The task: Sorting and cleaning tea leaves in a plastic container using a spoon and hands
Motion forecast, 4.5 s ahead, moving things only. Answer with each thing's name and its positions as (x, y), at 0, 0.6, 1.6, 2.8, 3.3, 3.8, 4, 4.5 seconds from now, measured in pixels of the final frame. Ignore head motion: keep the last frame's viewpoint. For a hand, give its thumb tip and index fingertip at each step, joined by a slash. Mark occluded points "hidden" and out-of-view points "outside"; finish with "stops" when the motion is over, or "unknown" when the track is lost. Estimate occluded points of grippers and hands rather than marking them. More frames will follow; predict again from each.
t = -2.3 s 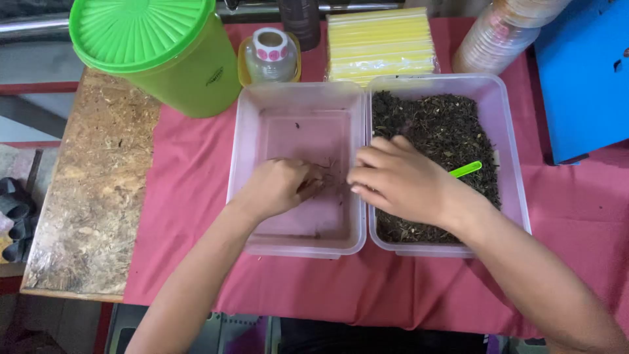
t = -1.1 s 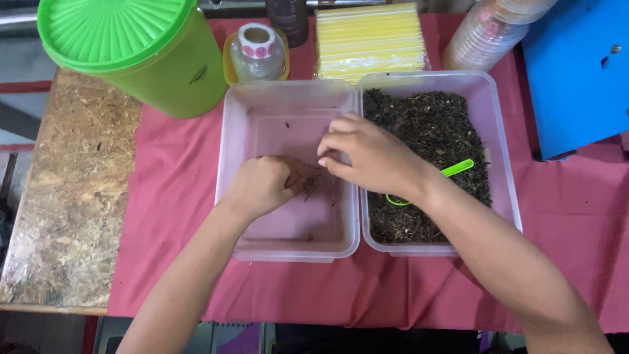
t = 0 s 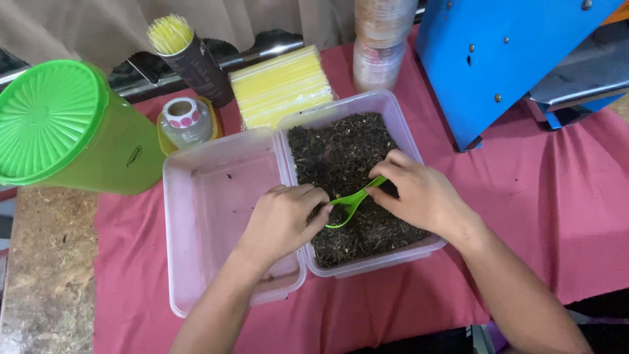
green plastic spoon: (356, 199) (354, 190) (355, 196) (337, 198) (337, 198) (337, 198) (337, 198) (353, 193)
left hand: (327, 209)/(328, 207) (320, 197)/(324, 190) (323, 191)/(325, 182) (325, 206)/(322, 204) (326, 205)/(323, 204) (326, 205)/(325, 203) (327, 206)/(325, 202) (324, 199)/(326, 200)
right hand: (371, 190)/(374, 181) (367, 184)/(366, 178) (374, 191)/(369, 187) (347, 210)/(355, 205) (347, 206)/(356, 205) (345, 205)/(354, 205) (351, 209)/(358, 203) (372, 193)/(367, 187)

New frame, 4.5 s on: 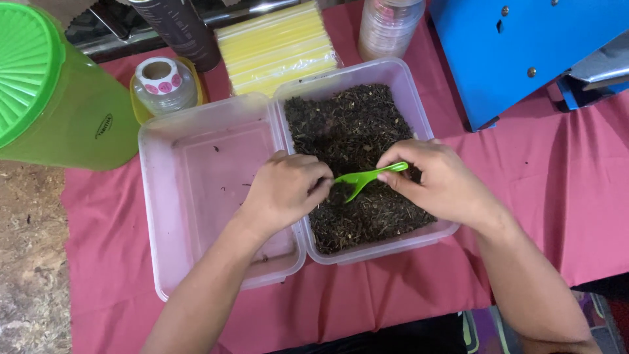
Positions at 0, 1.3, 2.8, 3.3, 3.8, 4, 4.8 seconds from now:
green plastic spoon: (365, 177) (374, 164) (374, 164) (377, 161) stops
left hand: (328, 181)/(329, 182) (316, 161)/(323, 143) (317, 165)/(325, 153) (317, 164)/(325, 155) (318, 167)/(325, 165) (318, 167)/(326, 168) (325, 176)/(325, 178)
right hand: (383, 176)/(379, 170) (396, 153)/(392, 160) (394, 152)/(392, 163) (398, 150)/(395, 159) stops

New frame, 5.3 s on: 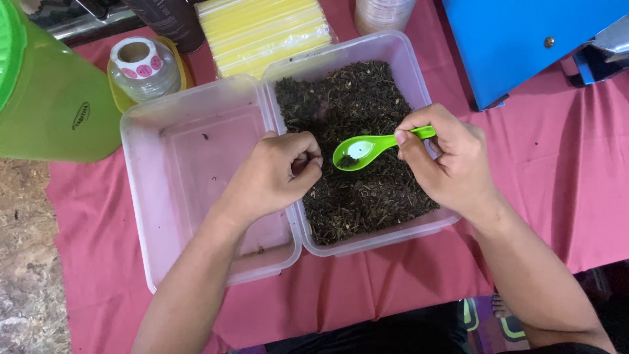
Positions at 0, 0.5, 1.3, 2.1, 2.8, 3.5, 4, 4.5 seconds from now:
green plastic spoon: (377, 145) (377, 144) (376, 146) (363, 156) (360, 163) (350, 171) stops
left hand: (317, 163)/(317, 166) (323, 170)/(321, 167) (334, 173)/(341, 168) (329, 161)/(334, 158) (332, 161)/(335, 161) (340, 166)/(344, 165) stops
right hand: (398, 130)/(397, 139) (400, 131)/(397, 138) (400, 129)/(396, 135) (382, 142)/(379, 134) (381, 147)/(387, 140) (363, 163)/(360, 162) (363, 154)/(360, 157) (362, 154)/(358, 159)

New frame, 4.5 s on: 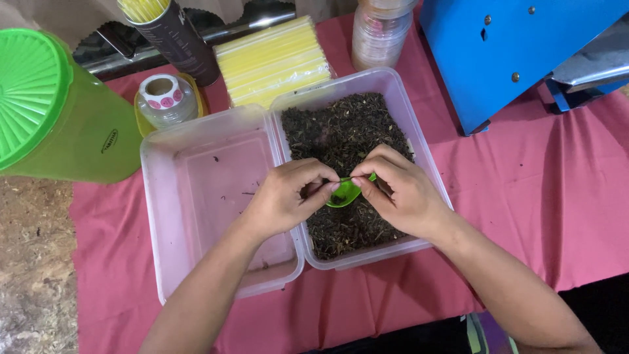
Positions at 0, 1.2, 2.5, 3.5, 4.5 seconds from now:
thin dark tea stem: (345, 178) (344, 178) (344, 181) (328, 189) hidden
left hand: (334, 186)/(339, 184) (334, 185)/(337, 184) (334, 187)/(334, 185) (317, 192)/(312, 194) (243, 206)/(234, 204)
right hand: (356, 173)/(353, 178) (357, 173)/(354, 177) (356, 181)/(353, 181) (338, 187)/(337, 189) (259, 199)/(257, 191)

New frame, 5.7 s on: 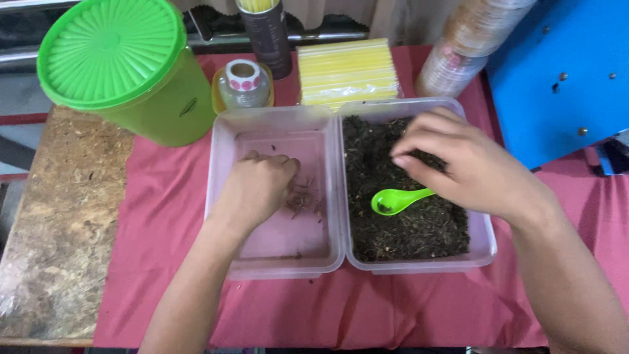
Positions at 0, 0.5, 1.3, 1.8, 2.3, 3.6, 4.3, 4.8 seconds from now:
green plastic spoon: (408, 197) (408, 197) (439, 184) (446, 179) (455, 160) (401, 167) (395, 189) (386, 175)
left hand: (282, 182)/(283, 181) (383, 180)/(381, 178) (383, 180)/(383, 174) (381, 176)/(382, 171) (381, 175)/(381, 170) (377, 161)/(382, 163) (370, 154)/(384, 160) (370, 155)/(382, 158)
right hand: (397, 164)/(392, 158) (463, 181)/(461, 164) (442, 184)/(441, 180) (452, 191)/(440, 187) (464, 181)/(451, 171) (406, 174)/(397, 170) (400, 189)/(389, 192) (394, 188)/(387, 187)

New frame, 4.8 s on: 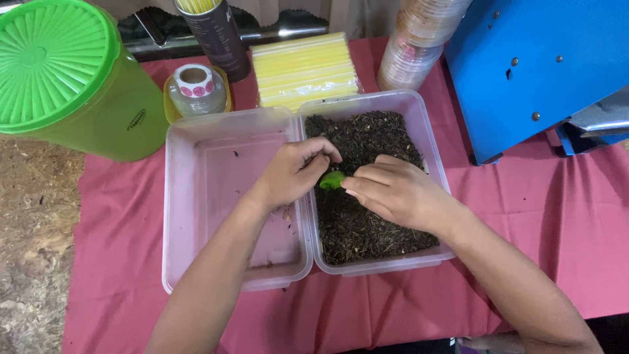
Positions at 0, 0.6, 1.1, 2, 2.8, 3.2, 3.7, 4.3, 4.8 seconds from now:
green plastic spoon: (338, 179) (370, 185) (356, 157) (369, 137) (372, 183) (364, 228) (366, 222) (358, 217) (357, 219)
left hand: (328, 156)/(340, 159) (325, 160)/(339, 164) (313, 145)/(321, 132) (316, 147)/(324, 133) (317, 148)/(326, 135) (322, 149)/(330, 138) stops
right hand: (351, 191)/(345, 189) (384, 189)/(371, 181) (368, 164)/(359, 162) (388, 135)/(380, 133) (398, 180)/(381, 177) (387, 233)/(365, 229) (385, 233)/(365, 232) (375, 233)/(356, 224) (371, 229)/(357, 226)

